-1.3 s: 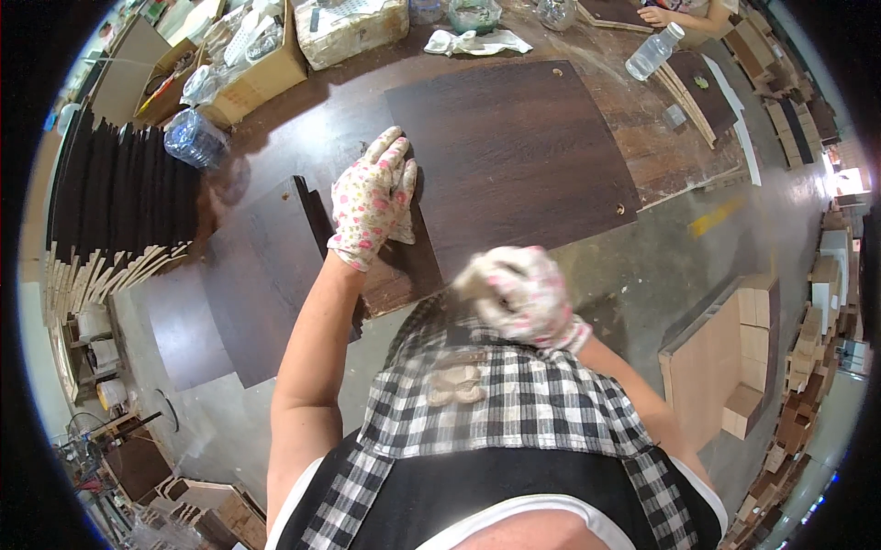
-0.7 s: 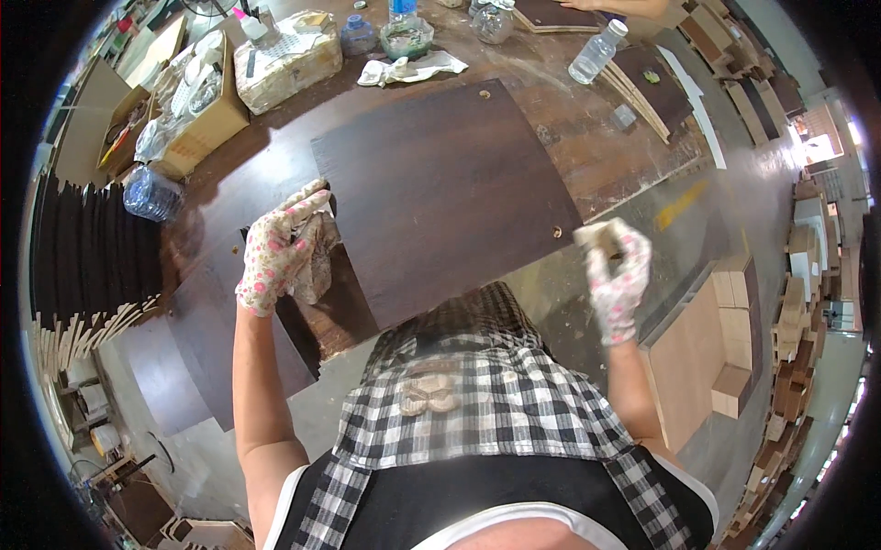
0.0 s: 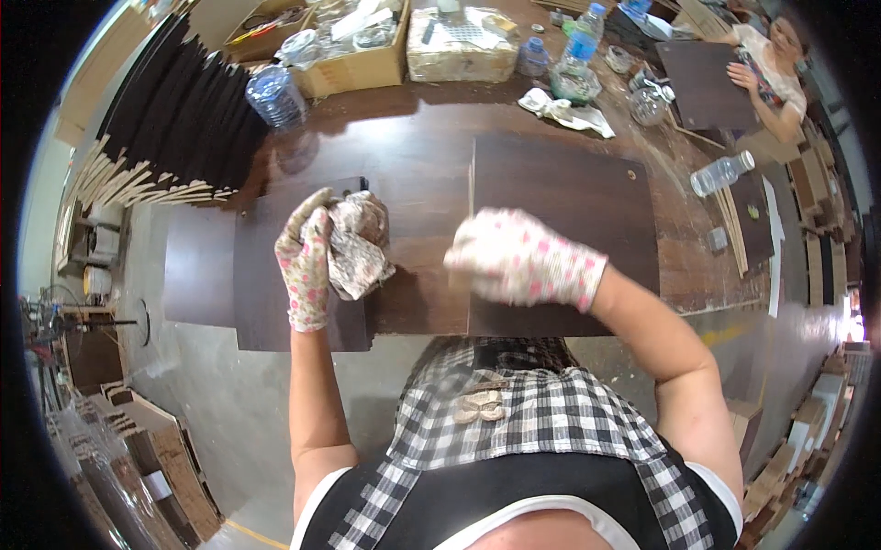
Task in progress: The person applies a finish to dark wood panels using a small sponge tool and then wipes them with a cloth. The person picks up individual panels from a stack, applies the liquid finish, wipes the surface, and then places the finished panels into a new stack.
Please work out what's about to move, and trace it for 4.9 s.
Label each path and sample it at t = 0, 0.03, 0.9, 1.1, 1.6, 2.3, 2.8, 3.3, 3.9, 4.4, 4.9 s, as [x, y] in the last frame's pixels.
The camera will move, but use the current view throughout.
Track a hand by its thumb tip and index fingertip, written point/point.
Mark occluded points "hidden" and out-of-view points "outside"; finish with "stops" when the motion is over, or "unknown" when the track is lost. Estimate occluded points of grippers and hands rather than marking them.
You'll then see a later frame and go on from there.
stained wiping cloth: [358, 245] [362, 249] [552, 202] [575, 286] [381, 276] [349, 368] [299, 405] [449, 308] [481, 287] [458, 277] [422, 281]
small sponge applicator: [458, 268] [463, 247] [670, 270] [685, 285] [598, 242] [578, 194] [460, 298] [532, 143] [657, 240] [625, 335] [557, 331]
dark wood panel: [562, 231] [562, 231] [562, 231] [562, 231] [519, 238] [300, 261] stops
left hand: [325, 212]/[327, 194] [326, 217]/[329, 198] [565, 182]/[574, 158] [584, 322]/[590, 313] [400, 226]/[412, 231] [317, 330]/[305, 350] [274, 354]/[286, 372] [452, 260]/[458, 253] [504, 234]/[504, 234] [471, 216]/[478, 219] [411, 215]/[425, 215]
right hand: [470, 284]/[454, 267] [470, 256]/[456, 238] [681, 280]/[689, 260] [693, 294]/[703, 276] [608, 254]/[622, 216] [597, 195]/[593, 164] [468, 304]/[457, 293] [544, 142]/[533, 124] [663, 252]/[667, 230] [614, 340]/[650, 323] [555, 340]/[570, 316]

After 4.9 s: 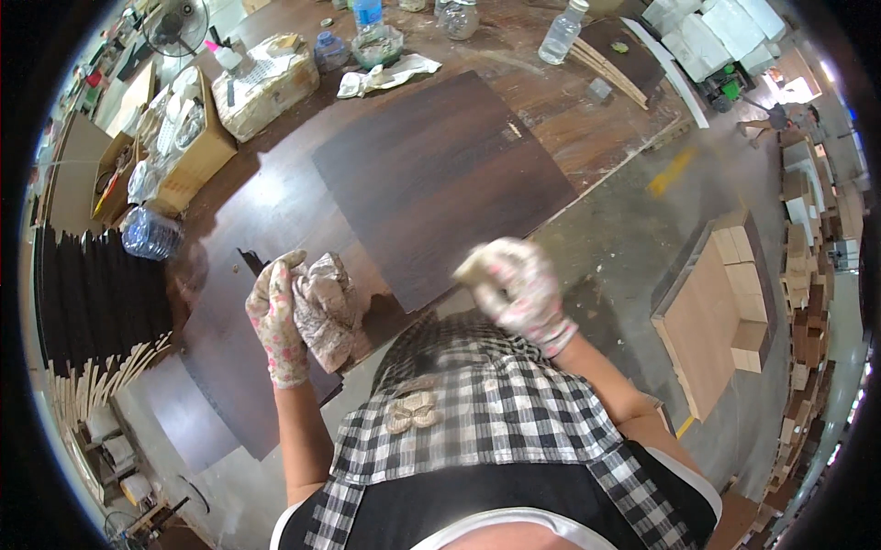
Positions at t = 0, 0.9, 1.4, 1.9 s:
stained wiping cloth: [328, 311] [491, 166] [389, 278] [342, 261]
small sponge applicator: [475, 275] [603, 170] [530, 143] [573, 6]
dark wood panel: [440, 186] [440, 186] [440, 186] [449, 97]
left hand: [281, 265]/[296, 256] [513, 149]/[511, 124] [382, 249]/[373, 239] [313, 219]/[311, 198]
right hand: [480, 284]/[478, 254] [608, 175]/[614, 157] [542, 142]/[537, 114] [653, 3]/outside

